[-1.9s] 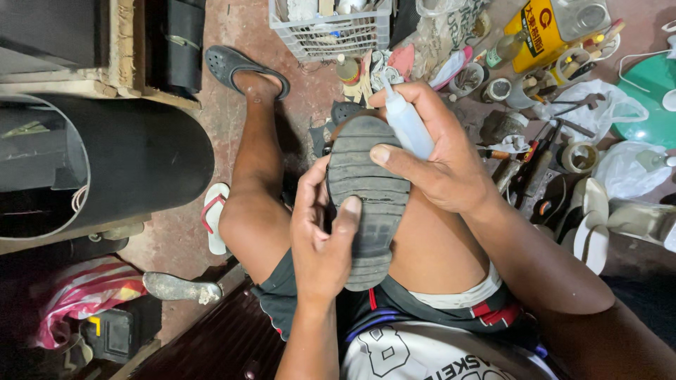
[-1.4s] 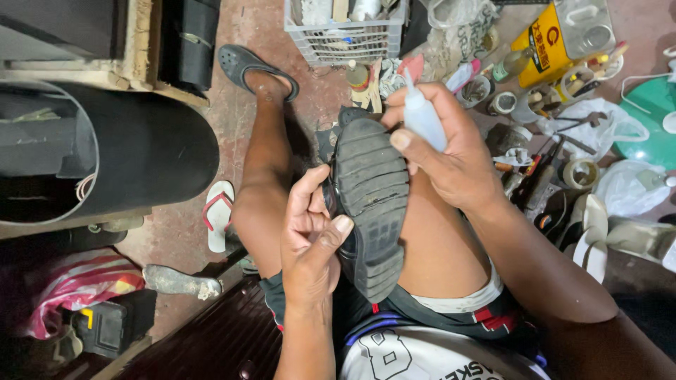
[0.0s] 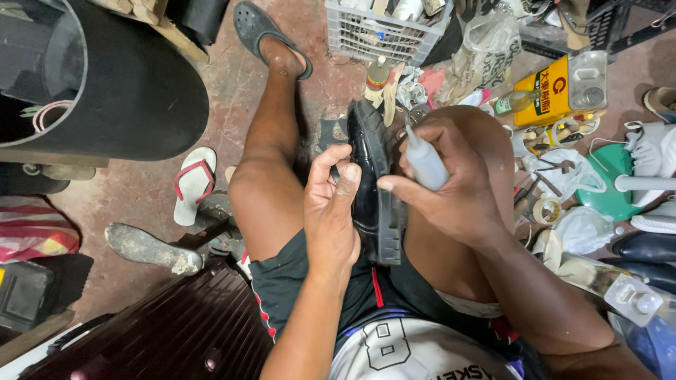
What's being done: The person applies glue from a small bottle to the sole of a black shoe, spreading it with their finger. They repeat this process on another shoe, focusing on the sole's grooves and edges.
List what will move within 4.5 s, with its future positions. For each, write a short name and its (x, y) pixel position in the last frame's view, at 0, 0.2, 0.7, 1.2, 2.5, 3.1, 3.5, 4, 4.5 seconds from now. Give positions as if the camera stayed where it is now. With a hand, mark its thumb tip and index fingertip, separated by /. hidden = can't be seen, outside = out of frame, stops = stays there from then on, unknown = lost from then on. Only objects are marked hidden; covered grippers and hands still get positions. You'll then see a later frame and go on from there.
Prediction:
black shoe with ridged sole: (374, 185) (384, 181) (400, 187) (368, 170) (344, 139) (345, 141) (321, 128) (216, 139) (238, 131)
small translucent glue bottle: (425, 160) (428, 165) (441, 152) (506, 144) (526, 142) (519, 142) (519, 145) (530, 142) (540, 155)
left hand: (352, 169)/(348, 150) (363, 163)/(356, 144) (362, 164)/(364, 146) (352, 155)/(346, 138) (327, 121)/(336, 117) (350, 128)/(338, 121) (315, 136)/(297, 120) (208, 145)/(193, 125) (247, 118)/(232, 118)
right hand: (384, 183)/(409, 150) (386, 190)/(409, 159) (414, 160)/(421, 149) (526, 146)/(479, 140) (553, 143)/(505, 144) (547, 144)/(497, 140) (547, 151)/(499, 149) (561, 140)/(514, 147) (553, 134)/(536, 151)

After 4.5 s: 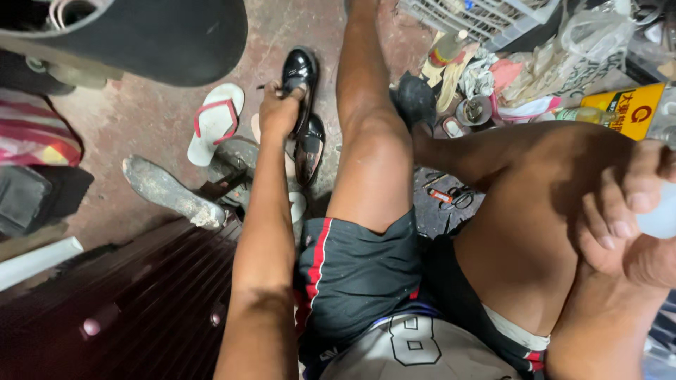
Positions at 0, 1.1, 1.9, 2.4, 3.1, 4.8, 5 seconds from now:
black shoe with ridged sole: (299, 87) (311, 100) stops
black shoe with ridged sole: (309, 153) (284, 157) (436, 243) (443, 259) (426, 253) hidden (433, 254)
small translucent glue bottle: (660, 211) (653, 194) (555, 193) (543, 201) (547, 224) (491, 238) (489, 238)
left hand: (308, 71)/(287, 65) (255, 169)/(257, 151) (406, 291)/(416, 215) (436, 292)/(410, 213) (420, 282)/(391, 195) unknown
right hand: outside/(655, 204) outside/(636, 190) (505, 200)/(520, 183) (494, 214)/(508, 192) (521, 234)/(528, 201) (480, 247)/(505, 218) (478, 247)/(504, 216)

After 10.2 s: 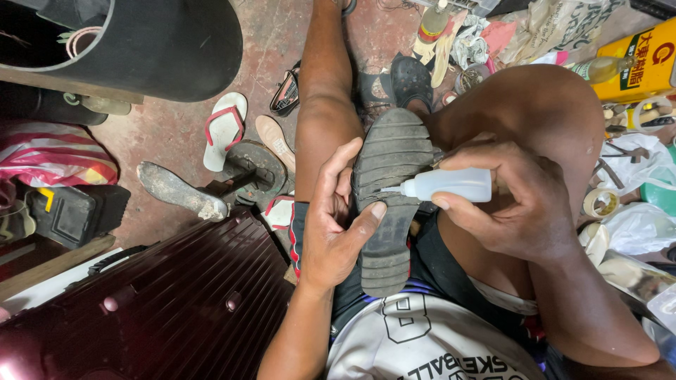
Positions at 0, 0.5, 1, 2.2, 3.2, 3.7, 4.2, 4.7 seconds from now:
black shoe with ridged sole: (389, 201) (388, 201) (404, 201) (429, 215) (439, 208) (437, 206) (427, 198) (395, 183)
small translucent glue bottle: (448, 186) (478, 170) (493, 120) (483, 135) (490, 147) (484, 150) (534, 139) (483, 178)
left hand: (383, 210)/(358, 140) (381, 211)/(358, 141) (398, 220)/(380, 145) (419, 213)/(406, 164) (423, 216)/(411, 171) (425, 212)/(408, 174) (411, 205)/(387, 147) (385, 202)/(353, 144)
right hand: (439, 198)/(459, 160) (470, 183)/(487, 150) (465, 137)/(493, 112) (451, 137)/(505, 107) (456, 146)/(518, 116) (452, 149)/(512, 121) (493, 155)/(546, 119) (471, 193)/(498, 154)

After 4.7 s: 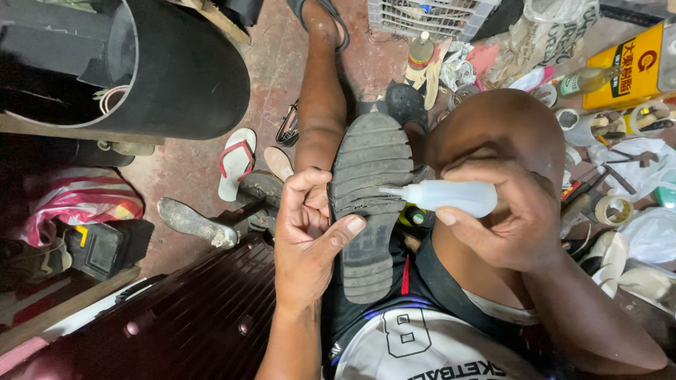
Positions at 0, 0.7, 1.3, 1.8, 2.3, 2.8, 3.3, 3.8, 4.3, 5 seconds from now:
right hand: (443, 210)/(461, 174) (432, 211)/(444, 178) (434, 210)/(450, 176) (432, 207)/(446, 178) (432, 210)/(447, 179) (431, 207)/(444, 179) (431, 209)/(444, 178) (428, 206)/(439, 179) stops

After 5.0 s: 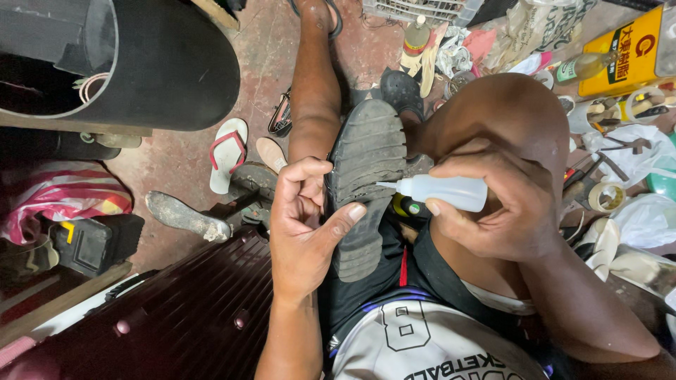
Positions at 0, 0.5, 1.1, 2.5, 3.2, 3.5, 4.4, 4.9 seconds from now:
black shoe with ridged sole: (363, 189) (358, 189) (359, 189) (391, 276) stops
small translucent glue bottle: (443, 191) (449, 190) (445, 191) (439, 216) (442, 226) stops
left hand: (364, 212)/(328, 167) (355, 210)/(320, 165) (356, 209)/(321, 167) (404, 292)/(372, 223) (403, 292)/(379, 235) (402, 290)/(377, 240) (403, 288)/(384, 240) (404, 287)/(385, 244)
right hand: (430, 197)/(442, 170) (435, 197)/(448, 167) (434, 195)/(446, 169) (403, 258)/(417, 222) (406, 269)/(422, 230) stops

